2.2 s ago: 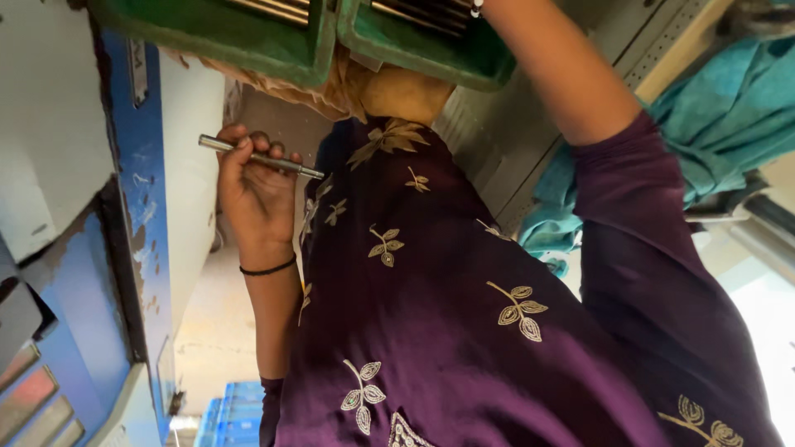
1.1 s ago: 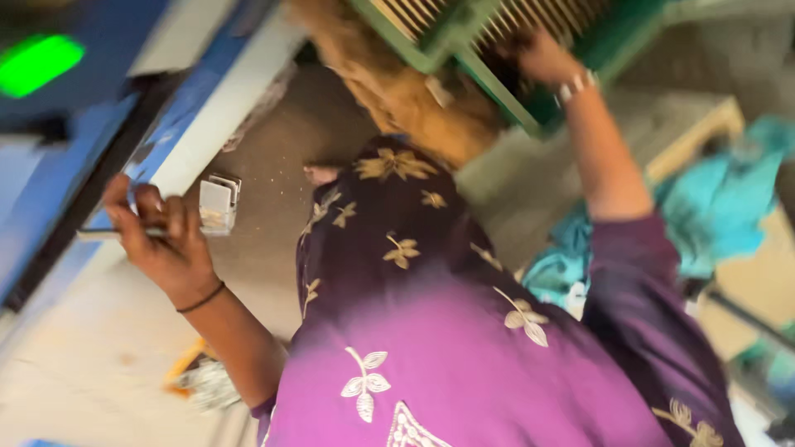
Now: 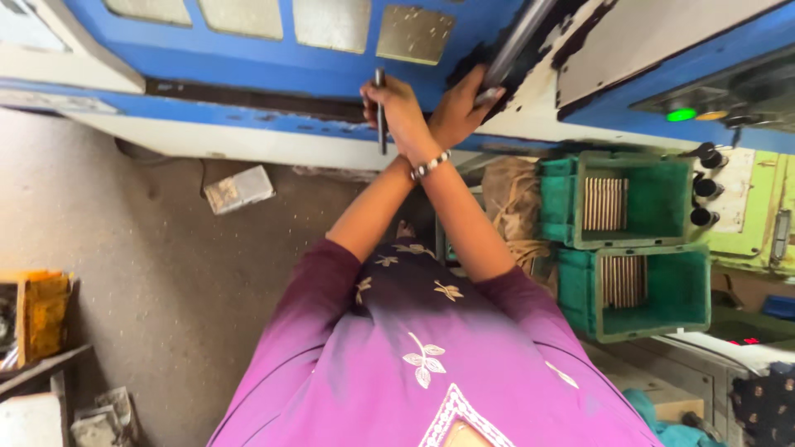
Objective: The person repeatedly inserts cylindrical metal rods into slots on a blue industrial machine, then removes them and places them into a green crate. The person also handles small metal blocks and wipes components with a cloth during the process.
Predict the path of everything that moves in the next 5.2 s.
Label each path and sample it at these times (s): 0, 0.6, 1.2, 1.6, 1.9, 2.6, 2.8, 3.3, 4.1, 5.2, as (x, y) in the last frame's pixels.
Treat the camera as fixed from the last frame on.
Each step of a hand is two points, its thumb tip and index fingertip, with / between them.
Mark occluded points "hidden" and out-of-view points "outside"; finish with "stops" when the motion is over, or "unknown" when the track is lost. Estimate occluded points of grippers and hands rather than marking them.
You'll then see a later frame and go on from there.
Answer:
dark steel rod: (381, 112) (377, 138) (406, 129) (414, 116) (414, 121) (400, 145) (396, 149) (386, 146) (386, 152) (380, 145)
right hand: (368, 86)/(362, 88) (365, 123)/(344, 119) (418, 108)/(388, 102) (442, 87)/(395, 108) (487, 91)/(438, 96) (391, 109)/(389, 132) (378, 117)/(385, 149) (376, 121)/(383, 150) (372, 129)/(372, 152) (364, 142)/(371, 161)

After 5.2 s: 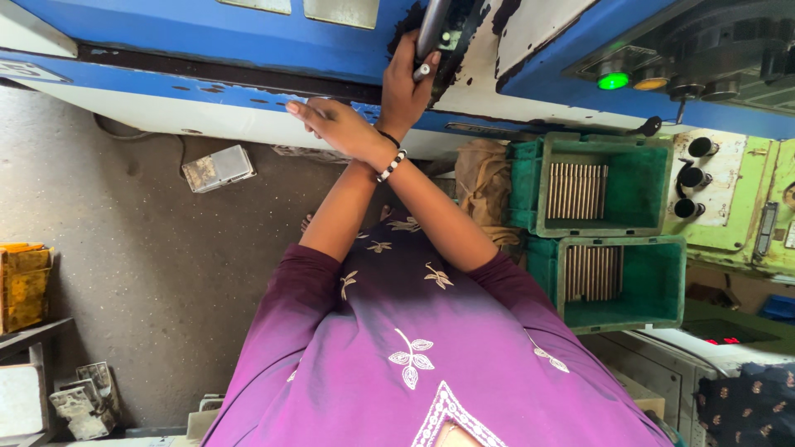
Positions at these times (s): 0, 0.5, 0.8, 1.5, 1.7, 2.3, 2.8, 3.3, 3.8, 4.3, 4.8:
dark steel rod: (317, 113) (315, 112) (314, 111) (312, 110) (307, 119) (304, 145) (301, 148) (293, 146) (279, 136) (269, 128) (284, 126)
right hand: (294, 108)/(311, 131) (304, 87)/(321, 122) (304, 99)/(328, 130) (308, 115)/(313, 122) (297, 126)/(293, 118) (305, 157)/(291, 146) (302, 161)/(299, 146) (294, 160)/(303, 147) (279, 148)/(293, 134) (270, 142)/(284, 127) (276, 139)/(284, 140)

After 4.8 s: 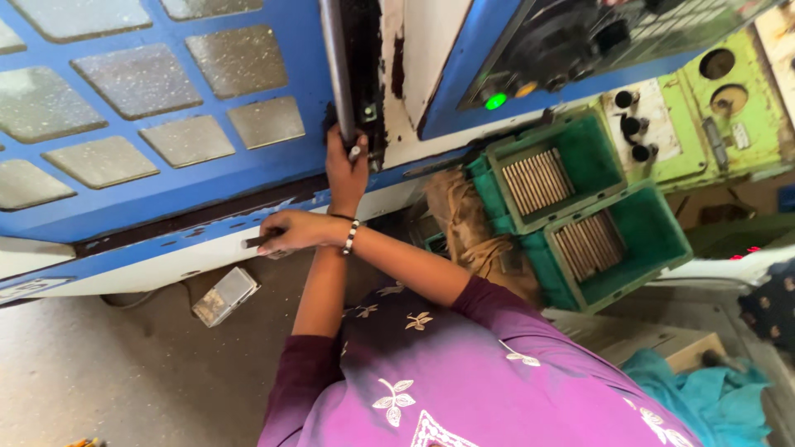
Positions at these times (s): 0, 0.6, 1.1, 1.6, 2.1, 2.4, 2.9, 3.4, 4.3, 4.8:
machined steel rod: (354, 153) (353, 152) (355, 153) (356, 156) (361, 154) (362, 151) (347, 143) (322, 147) (257, 170) (177, 207)
dark steel rod: (263, 240) (294, 217) (300, 200) (265, 197) (251, 180) (247, 184) (248, 190) (221, 206) (201, 237) (265, 145)
blue sliding machine door with windows: (155, 106) (155, 106) (155, 106) (155, 106) (155, 106) (155, 106) (155, 106) (93, 160) (10, 102) outside
left hand: (364, 137)/(349, 125) (359, 130)/(343, 127) (359, 133)/(345, 130) (367, 143)/(346, 126) (372, 148)/(346, 121) (372, 145)/(353, 124) (356, 144)/(341, 125) (333, 146)/(324, 133) (237, 177)/(248, 151) (193, 191)/(190, 180)
right hand: (261, 253)/(268, 250) (282, 225)/(283, 230) (289, 210)/(288, 207) (252, 192)/(256, 197) (247, 167)/(241, 176) (254, 155)/(246, 182) (259, 148)/(251, 183) (237, 161)/(235, 191) (210, 176)/(202, 201) (291, 91)/(263, 95)

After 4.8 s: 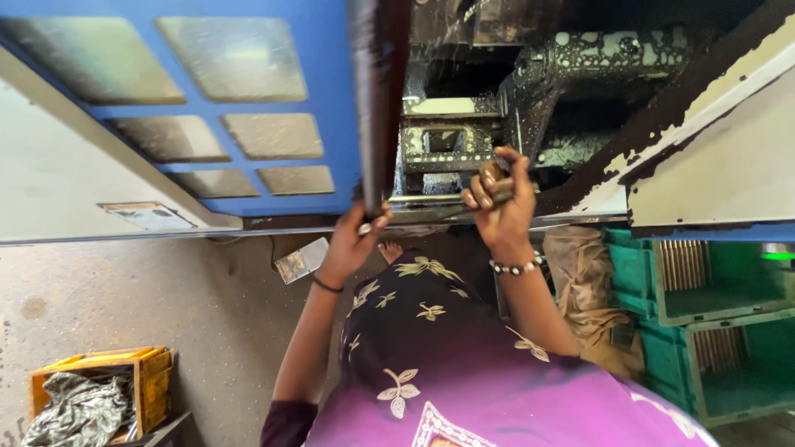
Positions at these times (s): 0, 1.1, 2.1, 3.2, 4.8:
machined steel rod: (366, 228) (298, 244) (303, 246) (303, 248) (289, 227)
dark steel rod: (478, 202) (364, 61) hidden hidden hidden
machined steel rod: hidden (346, 70) hidden hidden (710, 309)
blue sliding machine door with windows: (217, 112) (215, 156) (231, 166) (212, 150) (283, 202)
left hand: (385, 218)/(383, 205) (309, 221)/(310, 211) (309, 223)/(311, 214) (312, 223)/(316, 215) (267, 205)/(274, 213)
right hand: (525, 159)/(497, 156) (405, 47)/(369, 48) (326, 76)/(335, 69) (320, 98)/(330, 84) (691, 289)/(715, 278)

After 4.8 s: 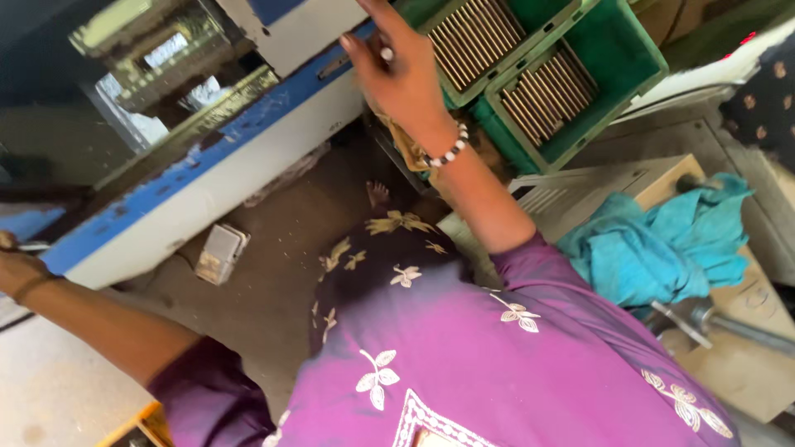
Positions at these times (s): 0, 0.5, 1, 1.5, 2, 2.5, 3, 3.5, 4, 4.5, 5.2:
machined steel rod: (25, 247) (85, 204) (162, 97) (250, 151) (313, 151) (377, 151) (445, 151) (483, 140) (492, 148) (424, 152) (349, 172)
machined steel rod: (386, 55) (433, 119) (468, 138) (453, 209) (476, 193) (507, 192) (512, 173) (508, 193) (497, 197) (512, 201) (424, 271)
blue sliding machine door with windows: (22, 226) (62, 177) (85, 103) (89, 120) stops
slotted square metal gauge: hidden hidden hidden hidden hidden hidden (472, 162) (500, 168) (505, 178) (448, 165) hidden
left hand: outside (16, 183)/(33, 184) (168, 59)/(156, 54) (265, 129)/(269, 138) unknown
right hand: (351, 45)/(356, 15) (445, 96)/(443, 83) (479, 111)/(464, 117) (463, 185)/(450, 196) (484, 184)/(474, 184) (528, 183)/(512, 176) (513, 180)/(507, 173) (513, 193)/(497, 188) (506, 198)/(485, 192) (491, 185)/(497, 203) (412, 278)/(433, 267)

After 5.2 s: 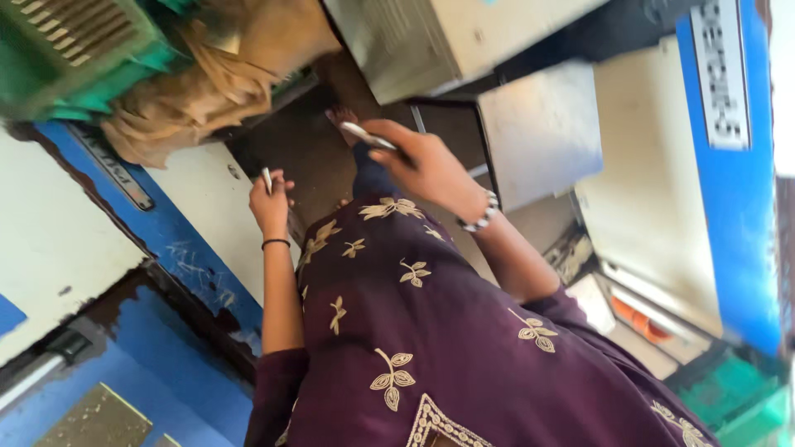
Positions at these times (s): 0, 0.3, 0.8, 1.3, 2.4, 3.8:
machined steel rod: (267, 181) (293, 223) (394, 221) (548, 246) hidden hidden
machined steel rod: (373, 139) (514, 258) (545, 365) (719, 423) (711, 444) outside
left hand: (278, 174)/(281, 170) (305, 222)/(308, 221) (407, 222)/(398, 219) (545, 253)/(545, 250) (654, 419)/(651, 408) outside
right hand: (379, 157)/(370, 125) (505, 267)/(501, 251) (544, 356)/(540, 359) (720, 417)/(720, 411) (712, 441)/(713, 439) outside

